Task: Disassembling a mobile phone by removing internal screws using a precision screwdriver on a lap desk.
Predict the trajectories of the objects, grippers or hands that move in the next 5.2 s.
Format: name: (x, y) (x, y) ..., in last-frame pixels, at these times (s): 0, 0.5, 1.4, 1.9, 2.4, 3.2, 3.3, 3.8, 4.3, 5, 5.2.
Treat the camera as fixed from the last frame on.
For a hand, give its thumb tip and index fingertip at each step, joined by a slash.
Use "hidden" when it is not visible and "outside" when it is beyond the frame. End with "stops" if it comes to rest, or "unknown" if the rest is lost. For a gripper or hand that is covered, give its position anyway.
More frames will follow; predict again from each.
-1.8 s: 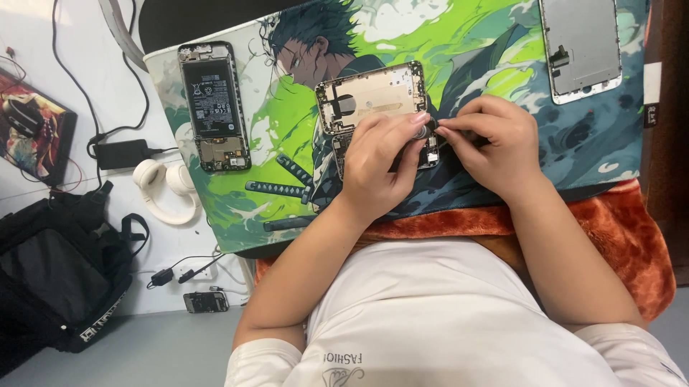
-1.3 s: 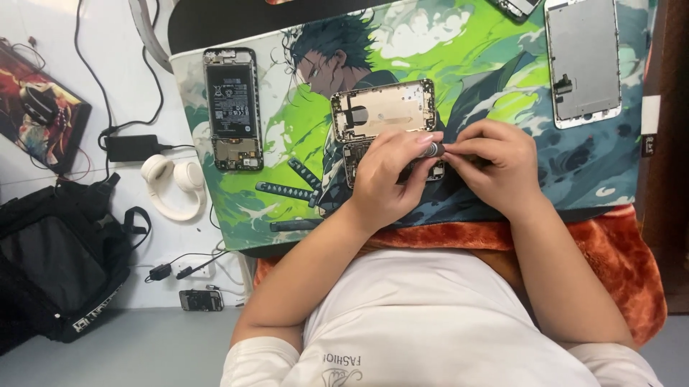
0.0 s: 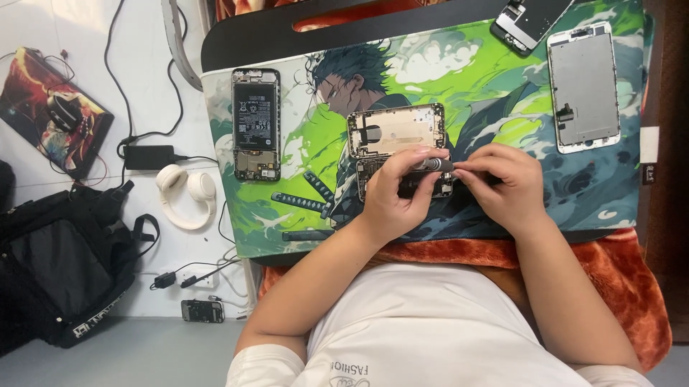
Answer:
grey precision screwdriver: (438, 166) (433, 161) (438, 162) (440, 163) (444, 163) (454, 168) (453, 168) (458, 169) (463, 169) (449, 158) (445, 155)
left hand: (441, 168)/(427, 150) (434, 163)/(420, 146) (440, 165)/(433, 145) (443, 166)/(438, 145) (445, 168)/(443, 145) (452, 172)/(459, 154) (452, 172)/(460, 155) (459, 186)/(487, 171) (447, 196)/(486, 170) (455, 169)/(470, 151) (446, 162)/(446, 133)
right hand: (459, 165)/(458, 166) (463, 159)/(458, 163) (471, 155)/(469, 157) (465, 161)/(470, 162) (502, 151)/(486, 175) (466, 158)/(469, 162) (466, 159)/(468, 162) (468, 161)/(471, 164) (468, 156)/(469, 162) (470, 156)/(470, 156) (476, 154)/(474, 153)

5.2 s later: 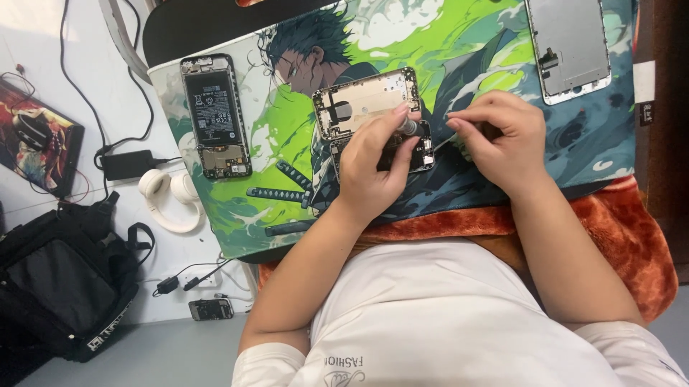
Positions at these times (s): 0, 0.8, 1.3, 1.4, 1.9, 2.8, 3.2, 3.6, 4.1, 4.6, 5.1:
grey precision screwdriver: (412, 128) (408, 134) (410, 137) (411, 138) (423, 144) (431, 152) (434, 151) (429, 145) stops
left hand: (416, 135)/(408, 105) (413, 138)/(397, 113) (414, 142)/(405, 114) (415, 143)/(408, 114) (427, 149)/(429, 129) (420, 175)/(450, 155) (417, 175)/(451, 156) (426, 150)/(437, 130) (426, 150)/(430, 130) (426, 151)/(431, 130) (422, 164)/(446, 143)
right hand: (452, 119)/(450, 117) (435, 135)/(437, 136) (441, 125)/(439, 130) (441, 123)/(439, 129) (438, 124)/(440, 128) stops

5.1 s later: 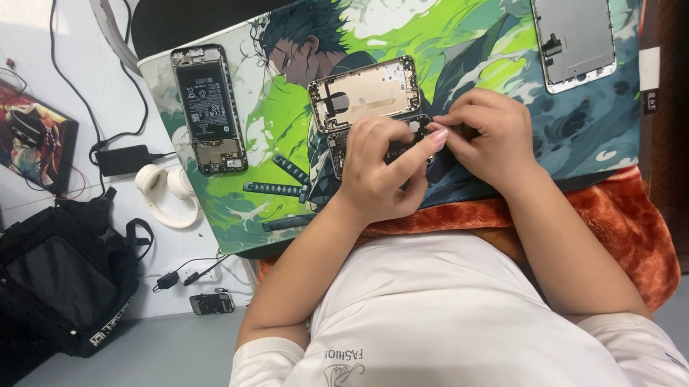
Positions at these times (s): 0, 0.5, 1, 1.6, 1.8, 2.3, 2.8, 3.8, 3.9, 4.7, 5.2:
grey precision screwdriver: (430, 135) (412, 129) (421, 130) (419, 131) (422, 131) (421, 132) (424, 134) (424, 132) (421, 132) (422, 134) (433, 141)
left hand: (421, 155)/(446, 133) (415, 137)/(410, 110) (426, 138)/(427, 113) (422, 137)/(419, 112) (425, 137)/(426, 111) (426, 137)/(428, 114) (426, 138)/(430, 115) (426, 138)/(429, 114) (425, 138)/(429, 114) (426, 139)/(430, 115) (423, 152)/(445, 130)

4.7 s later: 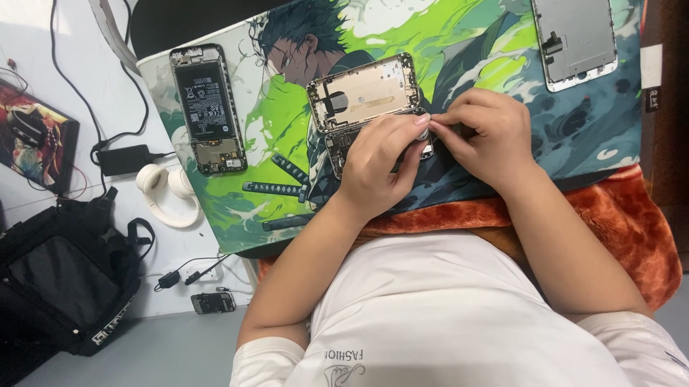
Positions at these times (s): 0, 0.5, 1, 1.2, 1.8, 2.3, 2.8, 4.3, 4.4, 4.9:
grey precision screwdriver: (422, 133) (432, 141) (411, 128) (406, 125) (417, 135) hidden hidden (418, 132) (415, 131) (401, 133)
left hand: (426, 139)/(430, 115) (423, 152)/(444, 130) (413, 136)/(405, 107) (412, 134)/(398, 105) (424, 142)/(417, 117) (430, 143)/(443, 128) (426, 167)/(455, 143) (422, 136)/(418, 113) (419, 135)/(413, 113) (409, 136)/(386, 122)

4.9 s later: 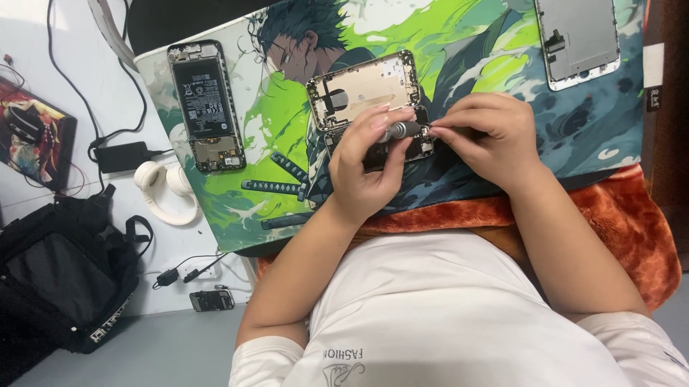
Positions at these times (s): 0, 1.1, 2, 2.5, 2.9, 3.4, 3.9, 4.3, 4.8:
grey precision screwdriver: (404, 130) (417, 140) (426, 148) (401, 127) (405, 132) (418, 146) (427, 148) (426, 153) (425, 160)
left hand: (411, 134)/(389, 119) (422, 145)/(421, 126) (412, 170)/(445, 149) (406, 137)/(388, 102) (413, 139)/(390, 113) (423, 152)/(424, 131) (425, 153)/(431, 135) (422, 166)/(447, 158) (412, 178)/(443, 163)

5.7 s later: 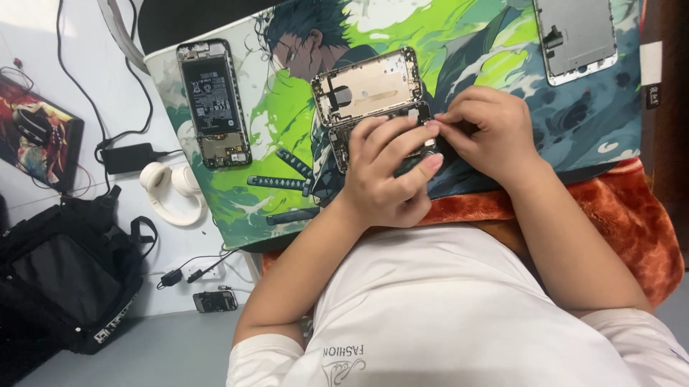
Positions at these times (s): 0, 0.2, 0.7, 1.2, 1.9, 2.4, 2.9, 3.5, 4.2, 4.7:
grey precision screwdriver: (428, 157) (436, 153) (413, 132) (409, 124) (393, 130) (292, 111) (270, 110) (270, 116) (334, 89) (336, 88)
left hand: (424, 179)/(451, 161) (421, 179)/(456, 158) (421, 142)/(409, 107) (416, 133)/(388, 102) (401, 138)/(371, 113) (315, 115)/(242, 104) (297, 119)/(227, 100) (294, 126)/(223, 96) (351, 100)/(313, 74) (354, 100)/(317, 74)
right hand: (436, 116)/(445, 122) (437, 115)/(445, 122) (436, 117)/(442, 120) (431, 125)/(437, 129) (418, 127)/(421, 127) (370, 92)/(379, 92) (424, 77)/(432, 83) (428, 161)/(442, 132) (434, 92)/(442, 102) (433, 96)/(437, 101)

